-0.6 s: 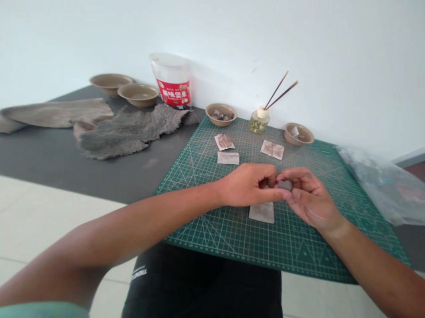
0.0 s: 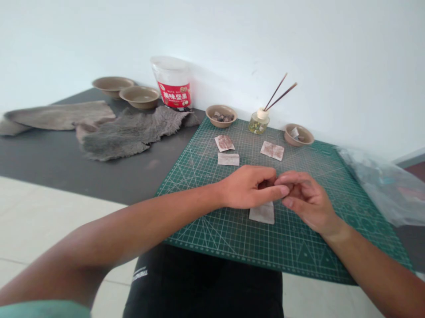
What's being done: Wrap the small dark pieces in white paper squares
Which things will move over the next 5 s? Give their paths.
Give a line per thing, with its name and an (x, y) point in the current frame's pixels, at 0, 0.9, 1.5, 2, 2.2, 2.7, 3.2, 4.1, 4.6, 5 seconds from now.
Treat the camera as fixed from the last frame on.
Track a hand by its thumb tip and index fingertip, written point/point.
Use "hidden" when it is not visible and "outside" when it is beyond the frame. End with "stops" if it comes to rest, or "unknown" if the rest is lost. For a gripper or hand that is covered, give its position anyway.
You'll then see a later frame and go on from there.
small dark round piece: (288, 188) (287, 195) (287, 203) (268, 204) (262, 206) (263, 198) (263, 195) (262, 189) (263, 184) (265, 183)
white paper square: (262, 210) (262, 210) (262, 210) (261, 207) (259, 208) (262, 209) (261, 200) (263, 191) stops
left hand: (290, 192)/(267, 193) (291, 207)/(272, 196) (279, 180)/(264, 192) (256, 208)/(259, 195) (257, 214)/(256, 194) (251, 212)/(249, 196) (252, 203)/(247, 191) (259, 198)/(253, 182) stops
right hand: (283, 201)/(284, 182) (293, 204)/(292, 189) (295, 209)/(290, 196) (271, 211)/(265, 204) (264, 212)/(262, 210) (264, 202)/(261, 200) (266, 201)/(262, 199) (266, 193)/(263, 192) (265, 189)/(262, 190) (265, 188)/(266, 190)

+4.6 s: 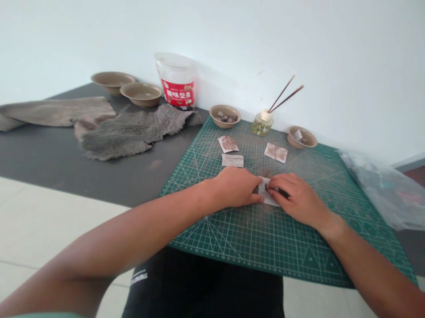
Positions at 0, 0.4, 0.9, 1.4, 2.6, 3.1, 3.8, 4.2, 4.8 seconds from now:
small dark round piece: (268, 187) (271, 186) (267, 189) (266, 187) (269, 193) (271, 185) (265, 189) (271, 183) (271, 198)
right hand: (271, 192)/(267, 193) (271, 191)/(271, 193) (269, 191)/(269, 195) (268, 194)/(268, 196) (271, 196)/(270, 197) (276, 192)/(272, 192) (274, 195)/(269, 197) (275, 191)/(271, 193) (273, 198)/(272, 201)

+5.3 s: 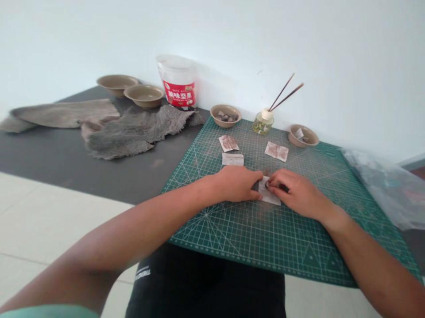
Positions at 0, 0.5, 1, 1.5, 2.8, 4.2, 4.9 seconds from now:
small dark round piece: (268, 185) (277, 186) (266, 196) (268, 189) (268, 193) (269, 193) (272, 199)

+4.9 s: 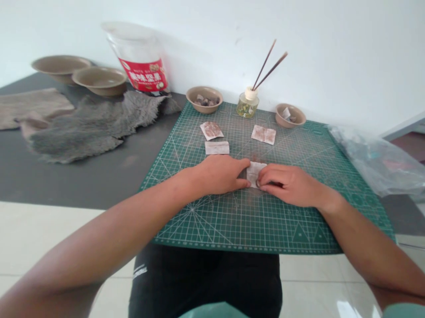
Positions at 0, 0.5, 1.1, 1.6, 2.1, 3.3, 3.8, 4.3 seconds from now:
small dark round piece: (259, 183) (257, 167) (254, 181) (263, 166) (260, 186) (273, 158) hidden hidden
left hand: (247, 183)/(245, 168) (247, 182)/(245, 168) (247, 183)/(244, 169) (247, 183)/(245, 168) (247, 183)/(244, 169) (275, 162)/(275, 159) (259, 135)/(249, 142) (253, 166)/(240, 170)
right hand: (262, 183)/(260, 185) (262, 174)/(261, 176) (261, 182)/(262, 184) (263, 174)/(265, 176) (261, 185)/(262, 185) (280, 163)/(276, 160) (261, 181)/(258, 164) (268, 173)/(265, 161)

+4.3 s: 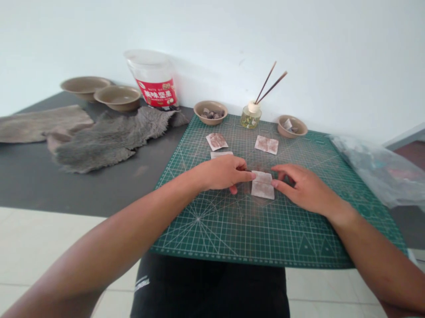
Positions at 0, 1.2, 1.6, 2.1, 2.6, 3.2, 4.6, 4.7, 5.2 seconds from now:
small dark round piece: hidden hidden hidden hidden hidden hidden (261, 168) (261, 168) (264, 185)
white paper square: (263, 185) (280, 171) (279, 159) (277, 145) (283, 146) stops
white paper square: (221, 155) (221, 155) (221, 155) (221, 155) (221, 155) (215, 157) (263, 190) stops
left hand: (258, 177)/(245, 180) (277, 164)/(266, 169) (264, 145)/(261, 152) (250, 130)/(249, 136) (206, 107)/(212, 115) (208, 110)/(210, 119) (263, 175)/(265, 166) (263, 176)/(269, 163) (257, 197)/(257, 186)
right hand: (273, 183)/(270, 171) (285, 167)/(277, 157) (296, 143)/(289, 130) (311, 133)/(282, 123) (244, 162)/(244, 167) (221, 156)/(218, 145) (266, 177)/(260, 164) (264, 176)/(260, 164) (269, 192)/(266, 187)

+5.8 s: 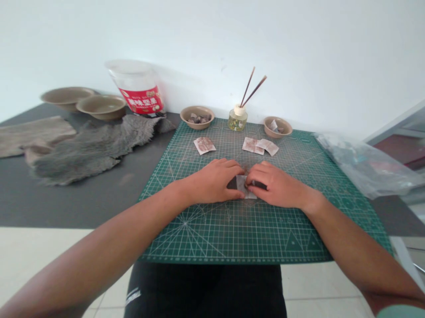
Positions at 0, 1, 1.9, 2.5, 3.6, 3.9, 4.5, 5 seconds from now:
small dark round piece: (247, 185) (241, 188) (243, 191) (240, 191) (248, 181) (248, 180) (239, 186) (246, 185)
left hand: (243, 197)/(244, 179) (239, 196)/(235, 186) (239, 196)/(236, 186) (238, 196)/(236, 185) (238, 197)/(234, 186) stops

